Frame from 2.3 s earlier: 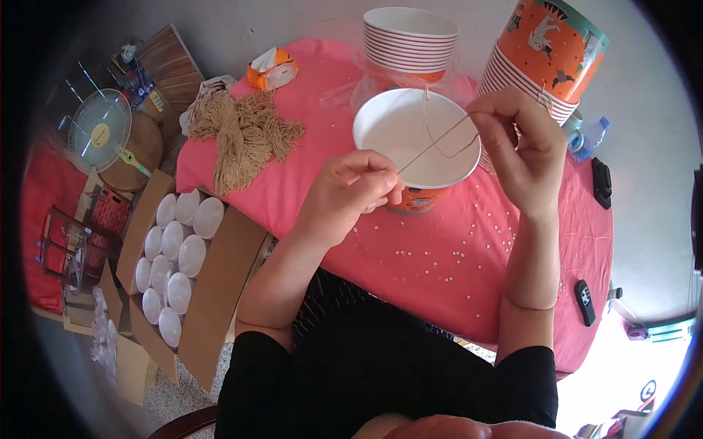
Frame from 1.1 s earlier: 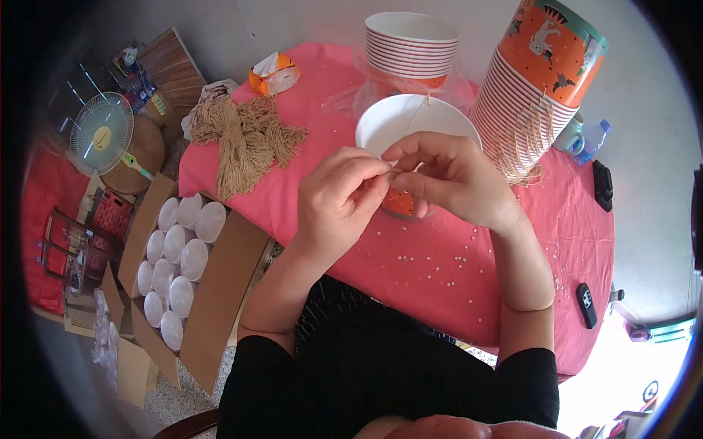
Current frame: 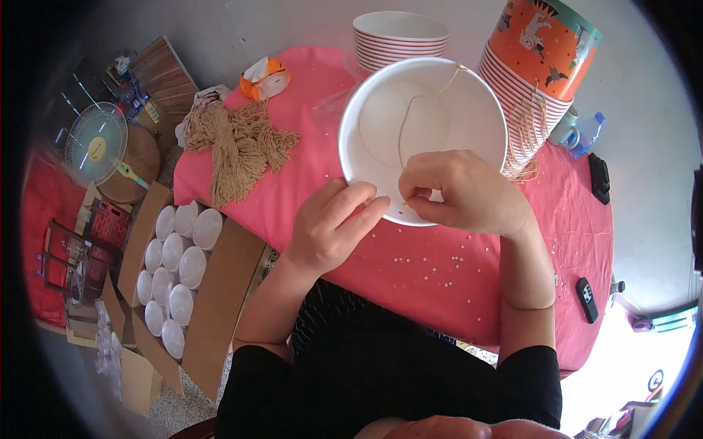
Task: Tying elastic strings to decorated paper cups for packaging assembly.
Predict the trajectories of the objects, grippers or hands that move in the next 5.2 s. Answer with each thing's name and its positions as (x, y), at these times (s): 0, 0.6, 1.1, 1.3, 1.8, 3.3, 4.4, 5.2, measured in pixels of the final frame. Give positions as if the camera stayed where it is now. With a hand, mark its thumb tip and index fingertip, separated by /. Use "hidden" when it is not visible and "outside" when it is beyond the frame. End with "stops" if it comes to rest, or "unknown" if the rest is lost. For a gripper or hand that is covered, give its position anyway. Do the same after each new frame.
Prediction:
tan elastic string: (413, 103) (436, 140) (436, 131) (431, 130) (433, 131) (407, 167) (400, 154) (400, 167)
left hand: (370, 209)/(382, 198) (368, 212)/(382, 203) (374, 208)/(382, 193) (382, 202)/(378, 183) (397, 196)/(395, 191) (383, 176)/(395, 167) (384, 154)/(389, 152) (390, 174)/(395, 166)
right hand: (420, 200)/(417, 195) (418, 210)/(417, 206) (414, 211)/(412, 208) (417, 207)/(412, 206) (420, 191)/(415, 191) (411, 164)/(409, 161) (420, 157)/(419, 148) (417, 166)/(412, 161)

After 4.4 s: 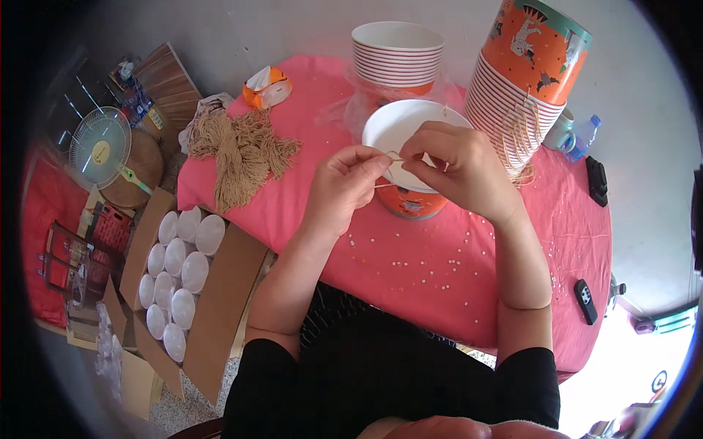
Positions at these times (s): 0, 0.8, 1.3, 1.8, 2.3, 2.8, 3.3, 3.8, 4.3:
tan elastic string: (395, 160) (396, 173) (394, 176) (397, 181) (385, 176) (381, 174) (389, 173) (397, 170) (393, 176)
left hand: (381, 161)/(386, 159) (386, 180)/(391, 172) (393, 183)/(392, 179) (389, 182)/(388, 175) (373, 168)/(375, 168) (366, 173)/(372, 172) (380, 178)/(384, 171) (382, 188)/(388, 179) (376, 174)/(378, 163)
right hand: (414, 163)/(413, 154) (412, 172)/(407, 167) (407, 178)/(403, 174) (403, 183)/(402, 184) (391, 179)/(392, 168) (394, 179)/(392, 170) (403, 171)/(407, 165) (411, 164)/(415, 158) (408, 171)/(412, 162)

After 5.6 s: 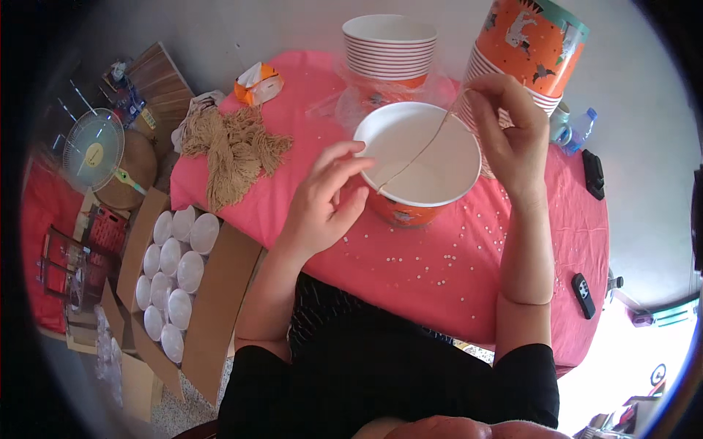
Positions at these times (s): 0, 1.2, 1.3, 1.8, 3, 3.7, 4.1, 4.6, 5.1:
orange decorated paper cup: (415, 162) (427, 7) outside (543, 10) (520, 31) (527, 29) stops
orange decorated paper cup: (390, 31) (390, 31) (390, 31) (390, 31) (390, 31) (371, 24) (362, 17) (358, 1) (324, 101)
left hand: (360, 186)/(367, 166) (353, 126)/(357, 124) (360, 137)/(363, 134) (378, 152)/(379, 150) (372, 156)/(372, 152) (379, 155)/(379, 151) (375, 153)/(375, 151) (364, 141)/(363, 137) (306, 115)/(323, 101)
right hand: (475, 92)/(474, 86) outside unknown

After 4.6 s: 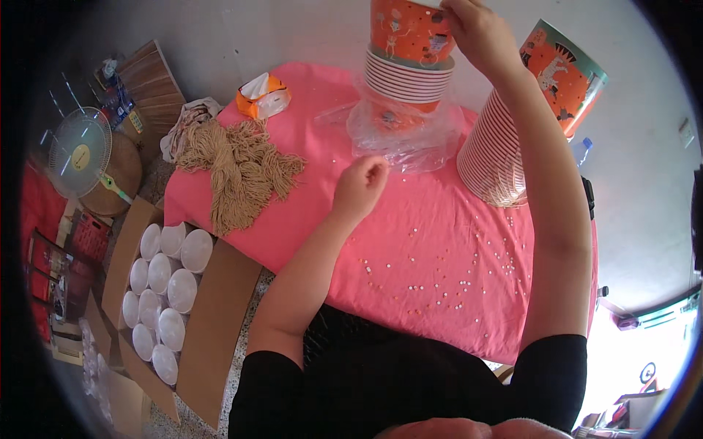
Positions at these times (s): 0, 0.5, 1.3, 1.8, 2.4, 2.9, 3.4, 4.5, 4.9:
orange decorated paper cup: (411, 30) (396, 144) (411, 166) (419, 164) (427, 172) (439, 195) stops
left hand: (385, 168)/(384, 164) (329, 137)/(341, 122) (404, 190)/(364, 126) (411, 199)/(363, 129) (406, 200)/(366, 129) (322, 156)/(324, 154) (300, 176)/(302, 172) (395, 233)/(385, 215) (398, 226)/(384, 213)
right hand: (438, 18)/(441, 10) (482, 165)/(477, 153) (441, 183)/(432, 162) (434, 196)/(431, 187) (435, 208)/(427, 192) (426, 242)/(424, 227) (436, 263)/(430, 257) (456, 246)/(458, 244) (437, 221)/(437, 217)

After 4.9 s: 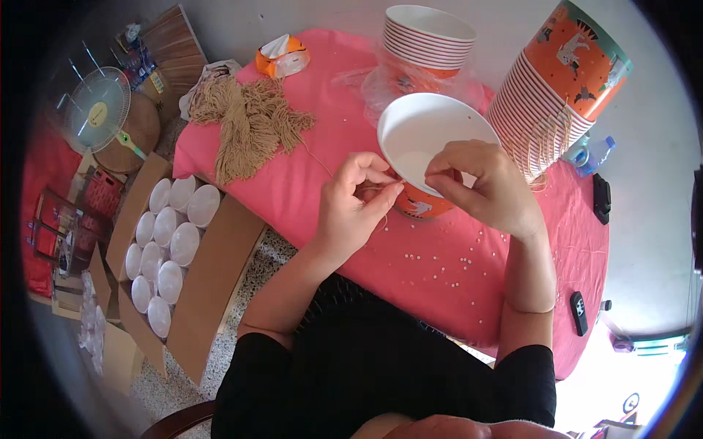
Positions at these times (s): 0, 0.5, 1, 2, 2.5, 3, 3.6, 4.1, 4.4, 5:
tan elastic string: (332, 176) (388, 181) (418, 163) (415, 179) (399, 172) (390, 191) (419, 182) (409, 192) (406, 175) (437, 172)
left hand: (397, 185)/(383, 169) (402, 187)/(392, 172) (391, 196)/(379, 171) (366, 199)/(375, 181) (362, 172)/(364, 154) (344, 165)/(344, 151) (321, 127)/(342, 118) (395, 200)/(398, 196) (387, 171)/(390, 169) (420, 181)/(421, 171)
right hand: (438, 182)/(438, 177) (419, 181)/(409, 180) (467, 143)/(465, 134) (461, 226)/(461, 215) (399, 231)/(413, 223) (425, 208)/(424, 202) (388, 235)/(392, 221) (435, 195)/(447, 183) (456, 193)/(459, 181) (458, 171)/(458, 165)

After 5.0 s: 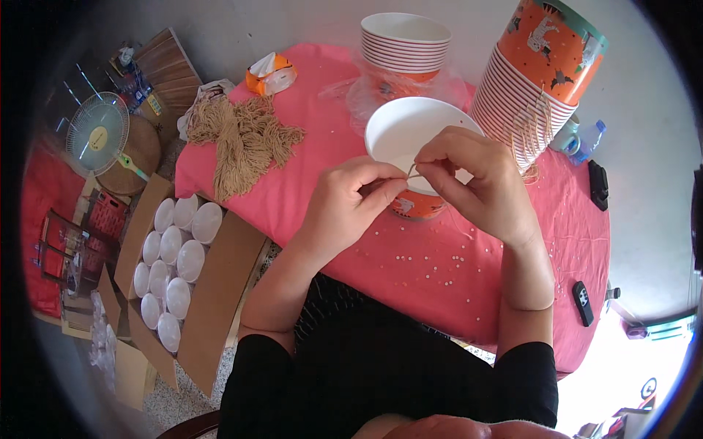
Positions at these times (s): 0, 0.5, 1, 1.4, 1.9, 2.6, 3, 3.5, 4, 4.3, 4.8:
tan elastic string: (412, 173) (394, 169) (420, 166) (407, 210) (418, 211) (407, 215) (400, 218) (396, 212) (402, 214) (400, 184) (398, 179)
left hand: (398, 183)/(399, 174) (375, 169)/(383, 168) (381, 178)/(386, 172) (387, 183)/(392, 175) (388, 184)/(390, 174) (393, 184)/(390, 173) (373, 172)/(371, 171) (365, 169)/(371, 170) (378, 183)/(382, 173) (383, 181)/(383, 170) (385, 177)/(386, 166)
right hand: (431, 170)/(429, 165) (417, 170)/(411, 154) (429, 161)/(434, 153) (403, 179)/(408, 169) (401, 180)/(404, 170) (398, 175)/(411, 196) (395, 184)/(398, 171) (392, 186)/(391, 175) (397, 183)/(399, 171) (406, 178)/(407, 163) (411, 180)/(408, 164)

